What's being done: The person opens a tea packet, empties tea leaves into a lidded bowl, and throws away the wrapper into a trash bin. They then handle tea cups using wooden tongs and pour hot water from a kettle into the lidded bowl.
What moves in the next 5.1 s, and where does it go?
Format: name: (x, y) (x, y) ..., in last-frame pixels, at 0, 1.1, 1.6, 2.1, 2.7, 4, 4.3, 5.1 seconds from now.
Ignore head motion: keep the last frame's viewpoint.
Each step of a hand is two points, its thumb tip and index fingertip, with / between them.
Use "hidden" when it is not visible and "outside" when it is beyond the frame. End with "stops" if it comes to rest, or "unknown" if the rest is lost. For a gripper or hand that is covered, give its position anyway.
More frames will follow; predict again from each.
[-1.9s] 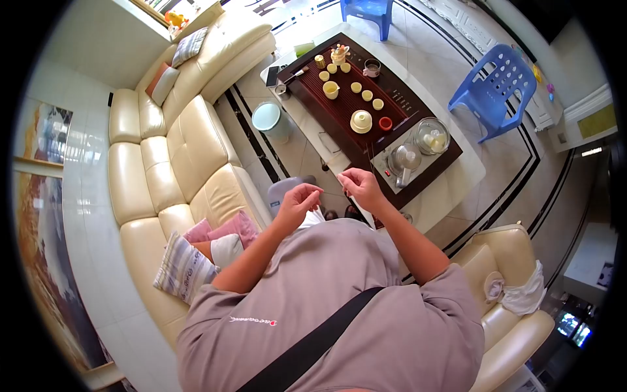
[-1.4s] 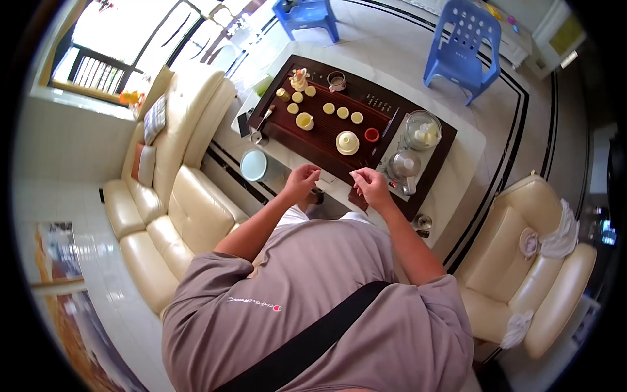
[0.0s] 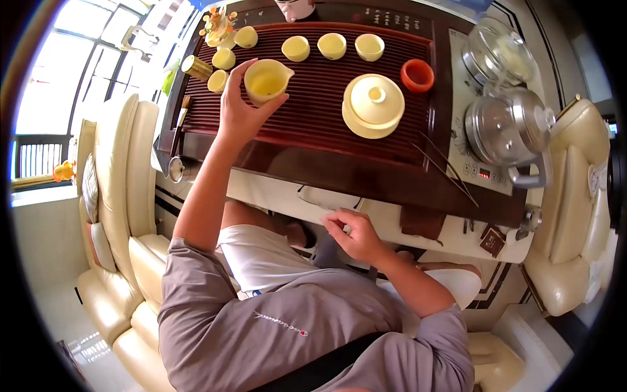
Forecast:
cream ceramic tea pitcher: (266, 82) (290, 101) (289, 85) (284, 92) (258, 98) (250, 96) (252, 96) (255, 104)
cream ceramic bowl lid: (376, 99) (376, 99) (376, 99) (376, 99) (376, 99) (375, 99) (373, 93) (378, 86)
left hand: (283, 96)/(256, 62) (295, 120)/(288, 76) (285, 99)/(301, 63) (270, 102)/(296, 73) (258, 111)/(257, 72) (272, 107)/(237, 81) (271, 110)/(234, 79) (272, 154)/(252, 133)
right hand: (327, 224)/(325, 222) (382, 180)/(376, 183) (388, 190)/(381, 186) (391, 196)/(385, 198) (387, 204)/(381, 204) (380, 109)/(392, 94) (369, 98)/(378, 82) (382, 84)/(393, 79)

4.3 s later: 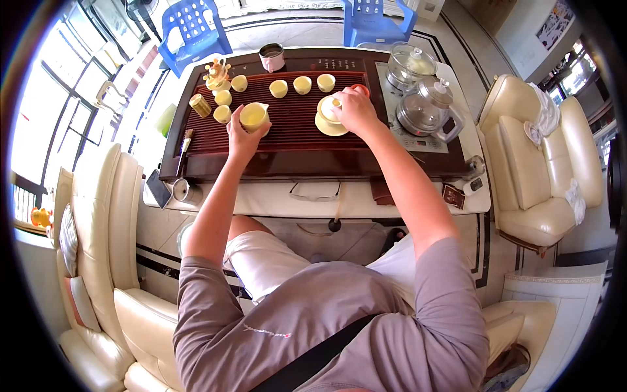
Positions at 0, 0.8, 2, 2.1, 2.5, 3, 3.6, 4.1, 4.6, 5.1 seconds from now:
cream ceramic bowl lid: (333, 107) (336, 100) (249, 113) stops
left hand: (268, 126)/(240, 107) (273, 154)/(259, 138) (258, 149)/(257, 148) (260, 148)/(256, 148) (263, 136)/(251, 137) (263, 138)/(251, 137) (258, 142)/(253, 141) (256, 148)/(252, 145) (324, 205)/(324, 201) (334, 215)/(334, 208)
right hand: (332, 108)/(335, 99) (339, 95)/(344, 93) (244, 112)/(247, 103) (245, 112)/(247, 104) (245, 115)/(248, 105) (244, 115)/(245, 104) (273, 125)/(273, 116) (357, 220)/(360, 219) (445, 203)/(453, 191) (465, 192)/(464, 192)

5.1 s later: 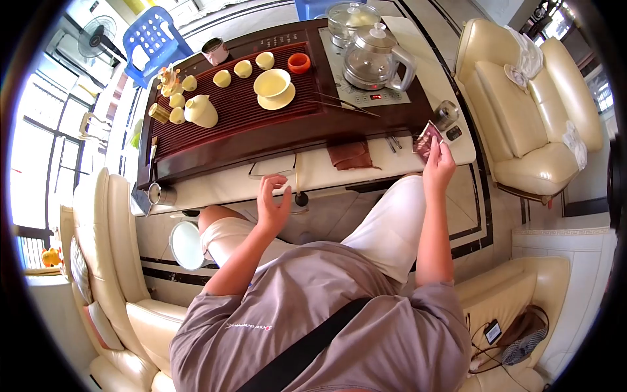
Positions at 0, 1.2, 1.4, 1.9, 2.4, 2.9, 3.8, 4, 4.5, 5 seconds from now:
brown tea packet wrapper: (427, 141) (291, 197) (294, 202) (297, 208) (298, 194) (297, 194) (279, 180) (283, 179) (278, 157) (262, 158)
left hand: (287, 188)/(283, 181) (289, 186)/(285, 181) (290, 191)/(283, 190) (290, 196)/(283, 200) (296, 189)/(288, 187) (298, 194)/(291, 190) (286, 168)/(287, 172) (286, 168)/(286, 174) (270, 143)/(281, 152) (254, 143)/(263, 153)
right hand: (433, 141)/(433, 141) (286, 176)/(294, 178) (287, 179)/(294, 182) (289, 191)/(297, 191) (291, 177)/(299, 180) (292, 176)/(301, 180) (286, 165)/(299, 178) (289, 161)/(297, 174) (308, 133)/(310, 151) (295, 158)/(297, 165)

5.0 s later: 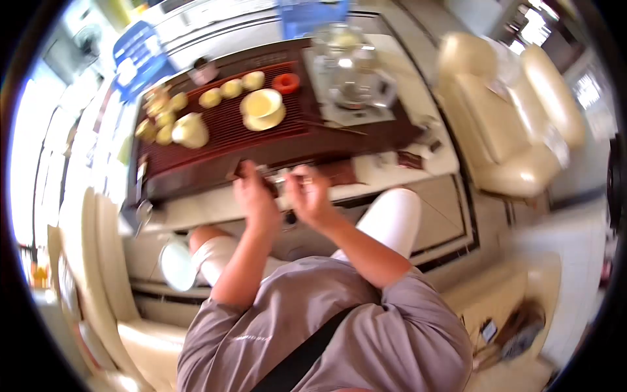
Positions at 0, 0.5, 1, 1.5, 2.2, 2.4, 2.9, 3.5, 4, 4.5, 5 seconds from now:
brown tea packet wrapper: (253, 176) (269, 160) (288, 167) (289, 170) (303, 160) (302, 170) (292, 179) (291, 185) (272, 185) (178, 230) (182, 261)
clear plastic tea pouch: hidden hidden hidden hidden hidden hidden hidden hidden hidden (210, 196) (172, 251)
dark loose tea leaves: hidden hidden hidden hidden hidden hidden hidden hidden hidden (211, 198) (173, 252)
left hand: (245, 163)/(253, 172) (277, 160)/(259, 141) (280, 148)/(280, 145) (285, 153)/(284, 146) (286, 160)/(285, 160) (289, 171)/(291, 173) (280, 182)/(280, 178) (275, 187)/(275, 177) (263, 192)/(260, 180) (174, 231)/(180, 227) (179, 262)/(181, 258)
right hand: (285, 176)/(287, 183) (303, 178)/(308, 184) (309, 173)/(307, 170) (305, 172)/(309, 175) (319, 156)/(320, 162) (312, 169)/(309, 171) (295, 190)/(292, 185) (293, 201)/(291, 193) (279, 192)/(280, 186) (214, 200)/(215, 193) (173, 253)/(175, 246)

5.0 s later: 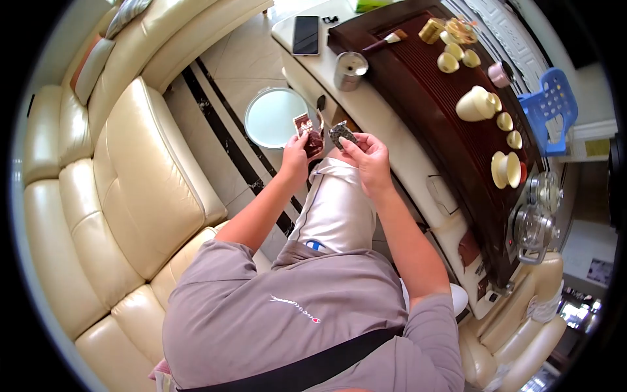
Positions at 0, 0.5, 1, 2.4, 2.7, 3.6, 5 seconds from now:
brown tea packet wrapper: (309, 135) (293, 140) hidden hidden hidden hidden hidden
clear plastic tea pouch: (342, 135) (327, 138) (327, 143) (490, 230) (490, 228) (510, 196) (521, 161)
dark loose tea leaves: (342, 137) (329, 141) (326, 146) (477, 224) (477, 220) (499, 188) (513, 154)
pale blue round trash bin lid: (275, 118) (275, 118) (264, 89) (284, 118) stops
left hand: (306, 133)/(310, 131) (288, 136)/(290, 138) (272, 108)/(265, 102) (488, 226)/(491, 220) (488, 210)/(490, 216) (506, 183)/(507, 183) (525, 149)/(519, 148)
right hand: (344, 140)/(349, 135) (329, 144)/(335, 139) (327, 148)/(331, 145) (501, 235)/(502, 228) (503, 230)/(500, 231) (518, 207)/(518, 199) (528, 182)/(523, 181)

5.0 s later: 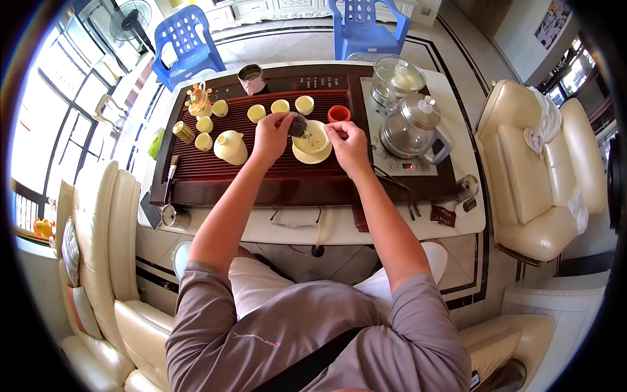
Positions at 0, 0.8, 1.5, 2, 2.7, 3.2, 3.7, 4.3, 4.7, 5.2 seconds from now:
clear plastic tea pouch: (301, 126) (313, 130) (298, 129) (202, 230) (199, 270) hidden hidden hidden hidden hidden
dark loose tea leaves: (298, 126) (311, 141) stops
pale blue round trash bin lid: (181, 259) (181, 259) (181, 259) (181, 259) (184, 266) (165, 254) (190, 264) (190, 264) (190, 264) hidden
left hand: (290, 115)/(291, 118) (313, 128)/(312, 111) (282, 154)/(270, 134) (205, 232)/(206, 226) (202, 275)/(195, 273) (160, 265)/(158, 265) (201, 265)/(194, 259) (267, 200)/(266, 194) (258, 174)/(254, 174) (231, 137)/(225, 127)
right hand: (326, 128)/(328, 129) (318, 131)/(321, 127) (311, 127)/(314, 125) (206, 232)/(208, 232) (197, 263)/(201, 264) (190, 270)/(201, 268) (188, 269)/(192, 264) (291, 198)/(289, 201) (320, 188)/(320, 190) (319, 186)/(321, 189)

